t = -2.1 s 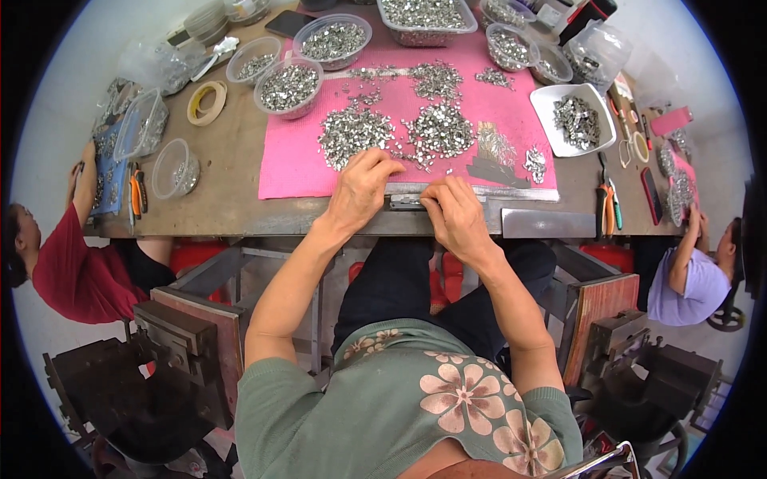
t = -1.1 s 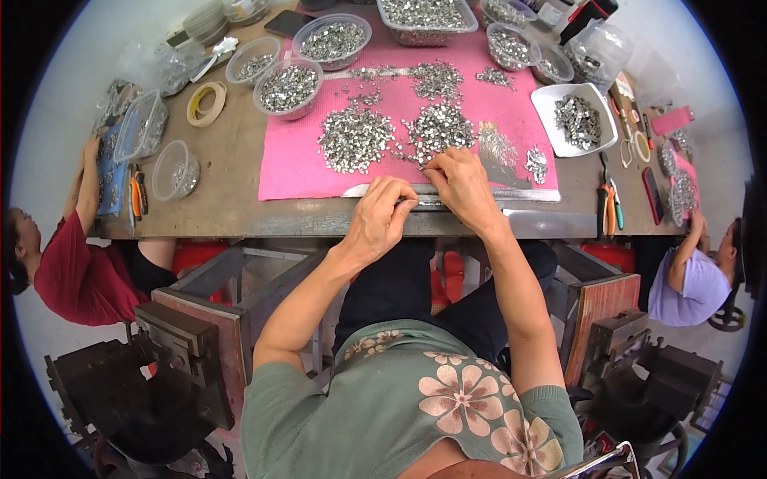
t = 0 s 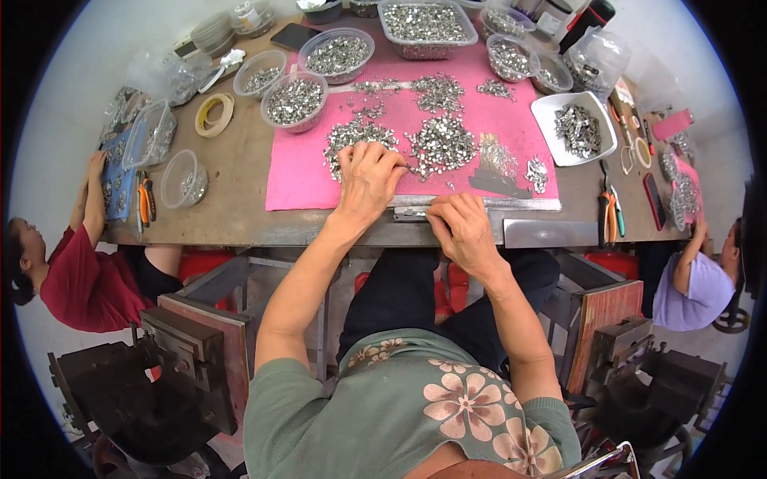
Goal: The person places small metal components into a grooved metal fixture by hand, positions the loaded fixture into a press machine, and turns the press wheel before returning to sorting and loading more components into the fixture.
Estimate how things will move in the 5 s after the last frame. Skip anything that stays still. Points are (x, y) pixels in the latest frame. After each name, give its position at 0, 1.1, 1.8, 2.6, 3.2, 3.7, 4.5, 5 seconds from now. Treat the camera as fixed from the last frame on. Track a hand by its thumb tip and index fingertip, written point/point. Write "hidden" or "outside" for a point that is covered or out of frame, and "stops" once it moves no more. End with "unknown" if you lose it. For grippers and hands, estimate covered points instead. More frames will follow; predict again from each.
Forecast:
dark grooved metal fixture: (424, 214) (428, 214) (434, 213) (429, 212) (429, 212) (438, 213) (438, 213) (447, 213)
left hand: (403, 170)/(402, 160) (393, 184)/(395, 179) (427, 214)/(426, 207) (407, 183)/(404, 174) (400, 179)/(405, 172) (394, 187)/(398, 179) (440, 211)/(439, 205) (440, 215)/(438, 208)
right hand: (434, 215)/(437, 210) (441, 191)/(441, 188) (443, 212)/(446, 207) (446, 215)/(445, 209) (446, 215)/(445, 210) (424, 182)/(423, 177) (448, 191)/(448, 187) (454, 212)/(457, 207)

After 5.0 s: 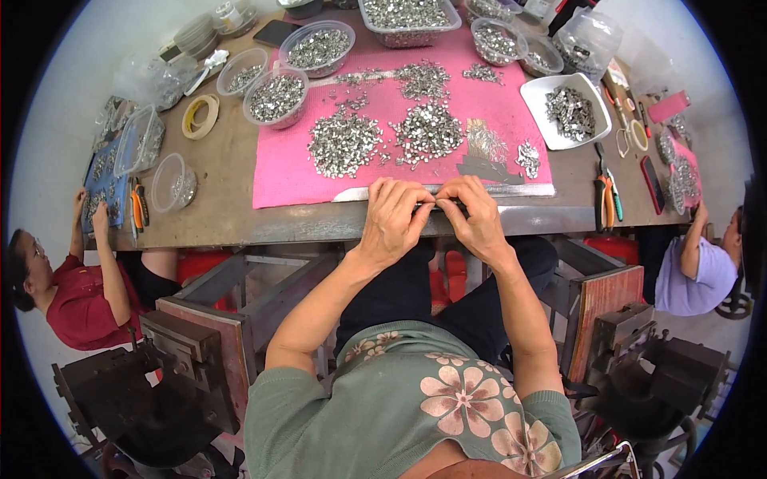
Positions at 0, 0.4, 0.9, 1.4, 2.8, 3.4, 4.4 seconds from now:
dark grooved metal fixture: (431, 202) (429, 203) (417, 204) (421, 203) (450, 200) (435, 202) (612, 336)
left hand: (427, 205)/(425, 198) (425, 206)/(423, 198) (390, 172)/(386, 166) (384, 166)/(378, 163) (435, 205)/(437, 197) (404, 212)/(401, 190) (626, 321)/(634, 317)
right hand: (442, 201)/(445, 196) (439, 203)/(442, 197) (416, 170)/(420, 165) (449, 195)/(453, 192) (469, 189)/(468, 185) (479, 229)/(484, 195) (600, 354)/(609, 362)

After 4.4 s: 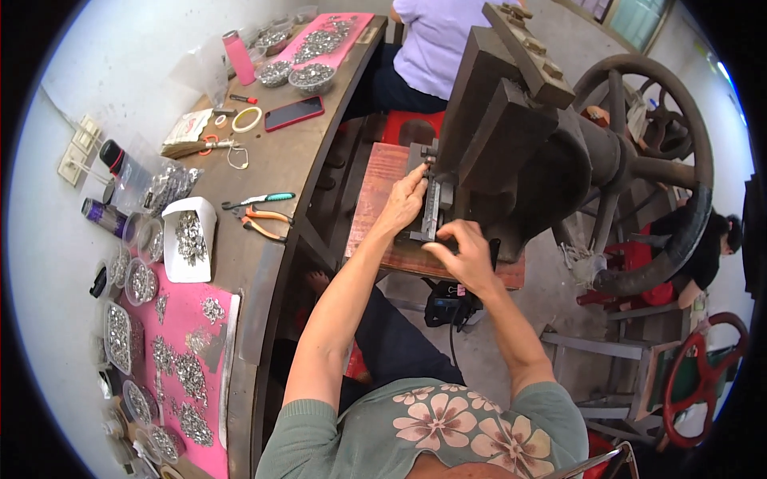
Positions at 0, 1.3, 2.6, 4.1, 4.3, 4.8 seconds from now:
dark grooved metal fixture: (430, 210) (447, 193) (458, 204) (266, 392) (252, 382) (245, 383)
large dark press wheel: (635, 174) (632, 168) (615, 197) (386, 426) stops
left hand: (422, 181)/(425, 164) (454, 228)/(435, 177) (448, 220)/(439, 204) (264, 410)/(246, 406) (253, 404)/(235, 402) (238, 397)/(224, 394)
right hand: (432, 249)/(447, 237) (662, 228)/(672, 226) (680, 167)/(690, 143) (218, 374)/(212, 373) (242, 369)/(228, 362) (253, 374)/(222, 361)

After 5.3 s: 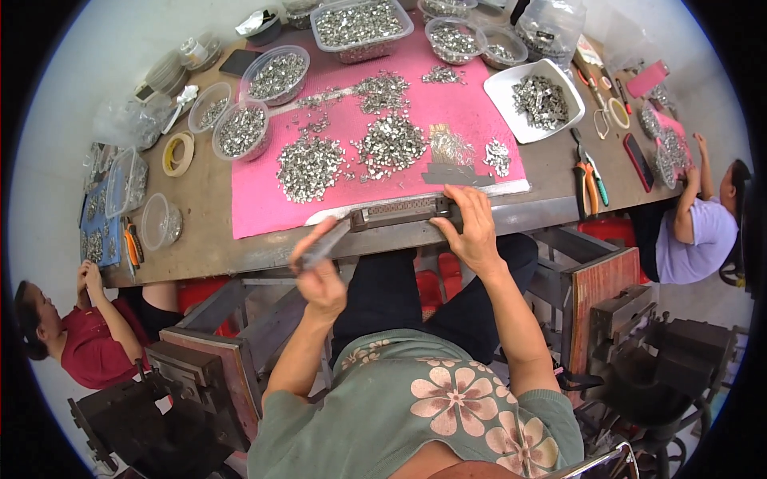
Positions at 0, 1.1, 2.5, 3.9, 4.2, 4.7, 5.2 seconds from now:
long flat steel bar: (321, 244) (316, 225) stops
silver metal link strip: (398, 208) (539, 128) hidden hidden hidden hidden hidden
left hand: (336, 259)/(323, 240) (389, 225)/(373, 193) (483, 146)/(480, 144) (417, 206)/(421, 200) (412, 203)/(420, 195) (432, 199)/(430, 176) (475, 156)/(496, 135)
right hand: (434, 219)/(448, 186) (526, 136)/(532, 126) (491, 181)/(490, 177) (438, 208)/(438, 202) (440, 215)/(434, 201) (491, 178)/(494, 157) (494, 179)/(494, 155)

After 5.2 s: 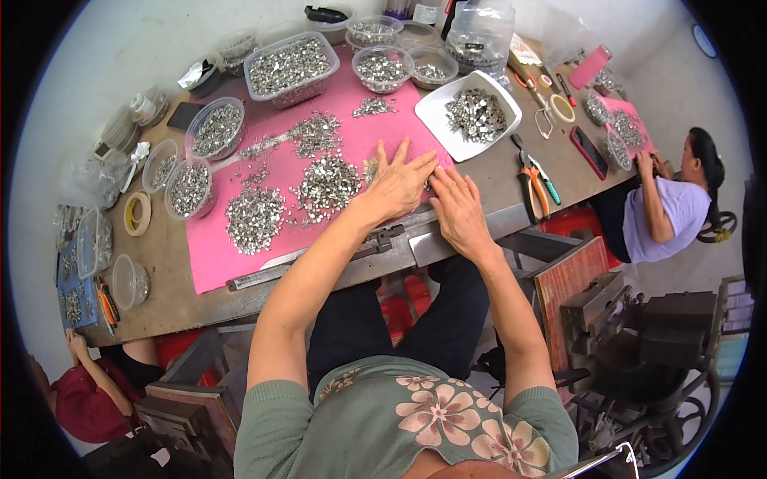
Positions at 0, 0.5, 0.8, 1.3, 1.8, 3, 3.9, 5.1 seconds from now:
dark grooved metal fixture: (363, 245) (363, 245) (363, 245) (363, 245) (363, 245) (363, 245) (363, 245) (345, 250)
left hand: (415, 181)/(433, 157) (405, 178)/(410, 170) (408, 178)/(409, 173) (397, 184)/(396, 179) (348, 225)/(348, 222) (348, 230)/(347, 226) (374, 240)/(360, 223) (283, 236)/(281, 231)
right hand: (436, 201)/(432, 178) (435, 173)/(433, 167) (424, 166)/(426, 163) (419, 193)/(421, 191) (374, 241)/(374, 236) (426, 168)/(429, 167) (421, 169)/(425, 169) (320, 217)/(315, 211)

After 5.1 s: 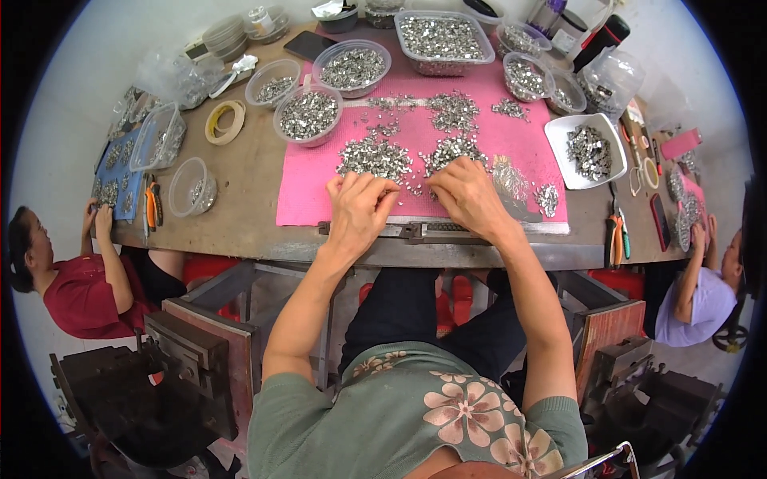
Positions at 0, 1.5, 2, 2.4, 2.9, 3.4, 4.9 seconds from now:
left hand: (393, 196)/(393, 191) (419, 220)/(419, 214) (405, 188)/(406, 183) (406, 184)/(407, 180) (432, 220)/(435, 216) (440, 232)/(441, 225) (428, 220)/(436, 211)
right hand: (435, 190)/(432, 184) (445, 220)/(444, 214) (418, 167)/(421, 163) (430, 173)/(433, 174) (461, 223)/(465, 219) (455, 233)/(458, 227) (461, 234)/(460, 227)

